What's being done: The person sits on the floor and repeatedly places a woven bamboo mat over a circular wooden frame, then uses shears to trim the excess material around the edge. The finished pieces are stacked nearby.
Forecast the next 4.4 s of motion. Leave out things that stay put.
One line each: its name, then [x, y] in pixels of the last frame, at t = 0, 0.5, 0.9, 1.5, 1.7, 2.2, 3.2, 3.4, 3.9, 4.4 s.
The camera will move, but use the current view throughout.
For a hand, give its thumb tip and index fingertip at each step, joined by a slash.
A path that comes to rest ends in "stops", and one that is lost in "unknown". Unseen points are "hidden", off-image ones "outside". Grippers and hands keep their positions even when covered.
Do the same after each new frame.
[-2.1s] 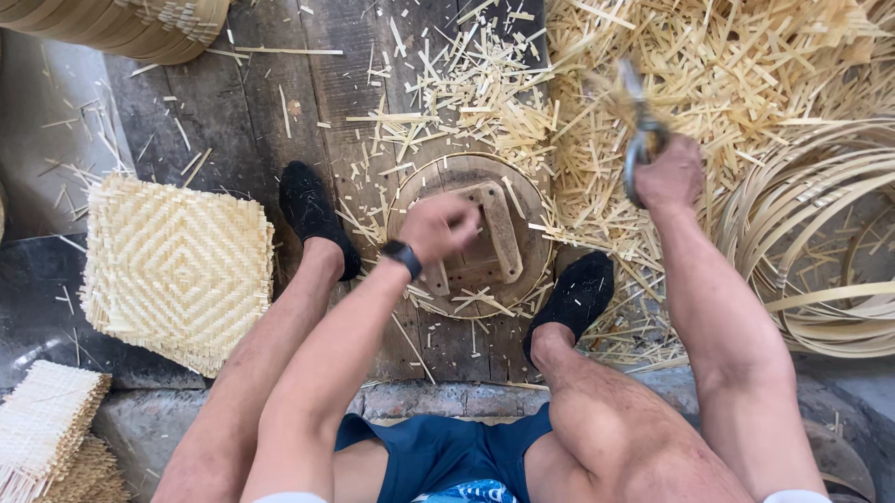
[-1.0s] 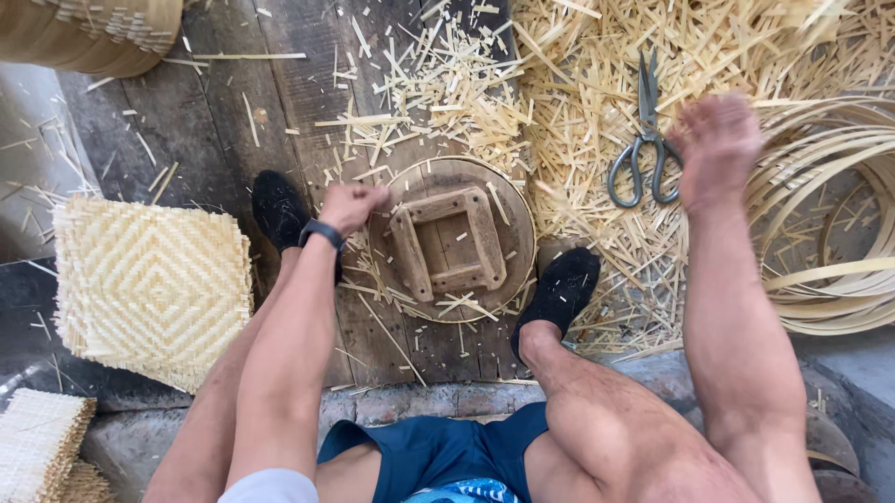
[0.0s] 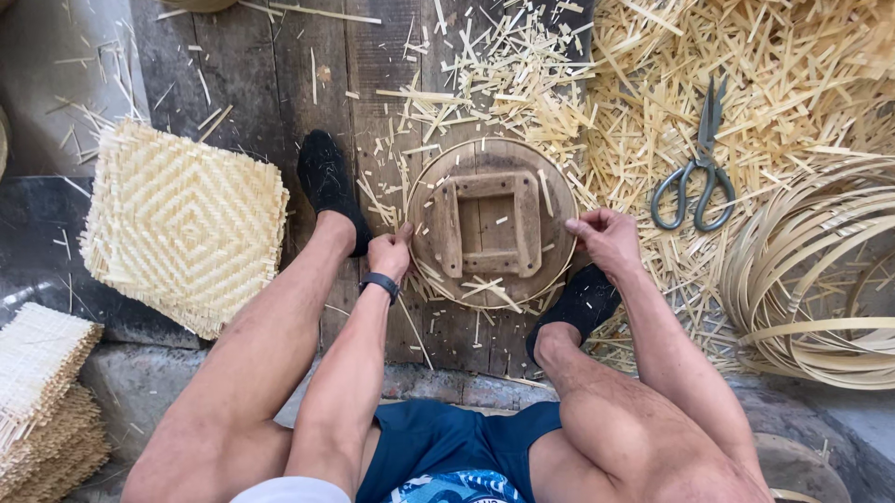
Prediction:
round wooden mold: [489, 224] [498, 184] [495, 190] [588, 187] [589, 212] [535, 204] hidden hidden [481, 183] [481, 183]
round woven bamboo tray: [489, 224] [498, 184] [495, 191] [563, 170] [547, 145] [420, 125] [514, 178] [531, 169] [526, 163] [545, 146]
left hand: [411, 222]/[408, 243] [469, 269]/[464, 267] [467, 263]/[457, 260] [513, 249]/[496, 194] [471, 218]/[460, 174] [286, 130]/[323, 130] [415, 143]/[403, 127] [430, 132]/[416, 117] [566, 274]/[583, 230] [542, 273]/[561, 246]
right hand: [570, 221]/[577, 220] [569, 223]/[575, 223] [580, 226]/[586, 237] [583, 185]/[561, 165] [643, 195]/[600, 172] [610, 219]/[569, 195] [585, 272]/[595, 292] [623, 267]/[632, 287] [593, 264]/[598, 287] [623, 242]/[619, 234]

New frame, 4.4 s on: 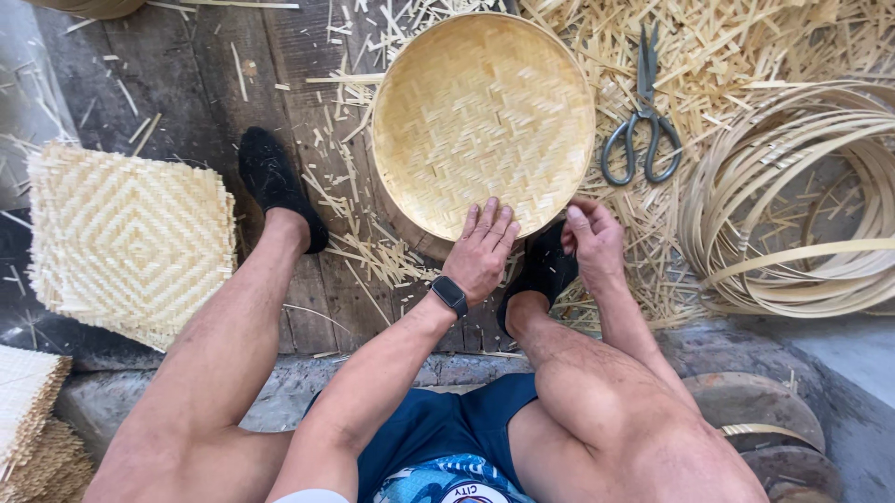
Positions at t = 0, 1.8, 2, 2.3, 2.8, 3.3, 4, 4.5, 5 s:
round woven bamboo tray: [482, 126] outside outside hidden hidden hidden hidden hidden hidden
square woven bamboo mat: [131, 240] [131, 240] [131, 240] [131, 240] [124, 284] [126, 284] [121, 285] [237, 145] [444, 164]
left hand: [500, 252]/[514, 222] outside outside [214, 240]/[148, 192] [225, 311]/[222, 310] [235, 290]/[200, 291] [212, 275]/[211, 281] [293, 236]/[282, 248] [370, 188]/[334, 181]
right hand: [571, 210]/[568, 204] [547, 205]/[548, 194] [543, 202]/[542, 207] [502, 222]/[490, 233] [506, 242]/[494, 243] [514, 244]/[502, 244] [518, 235]/[506, 234] [541, 201]/[521, 200] [512, 180]/[518, 162]

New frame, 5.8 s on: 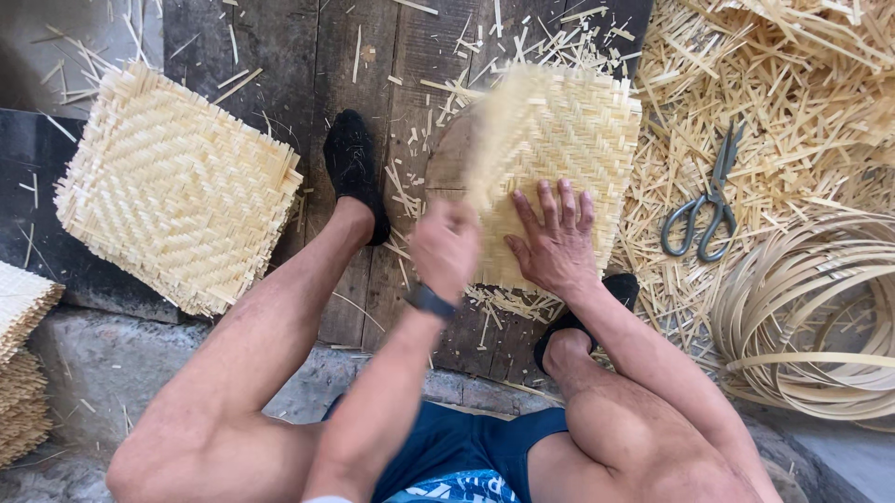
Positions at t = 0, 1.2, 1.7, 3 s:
square woven bamboo mat: [548, 170] [489, 132] [523, 159] [523, 159]
thin bamboo hoop: hidden outside outside [585, 164]
left hand: [465, 203]/[459, 215] [428, 149]/[385, 113] [617, 121]/[604, 71] [404, 118]/[422, 154]
right hand: [511, 239]/[522, 199] [821, 338]/[831, 344] outside [706, 241]/[762, 188]

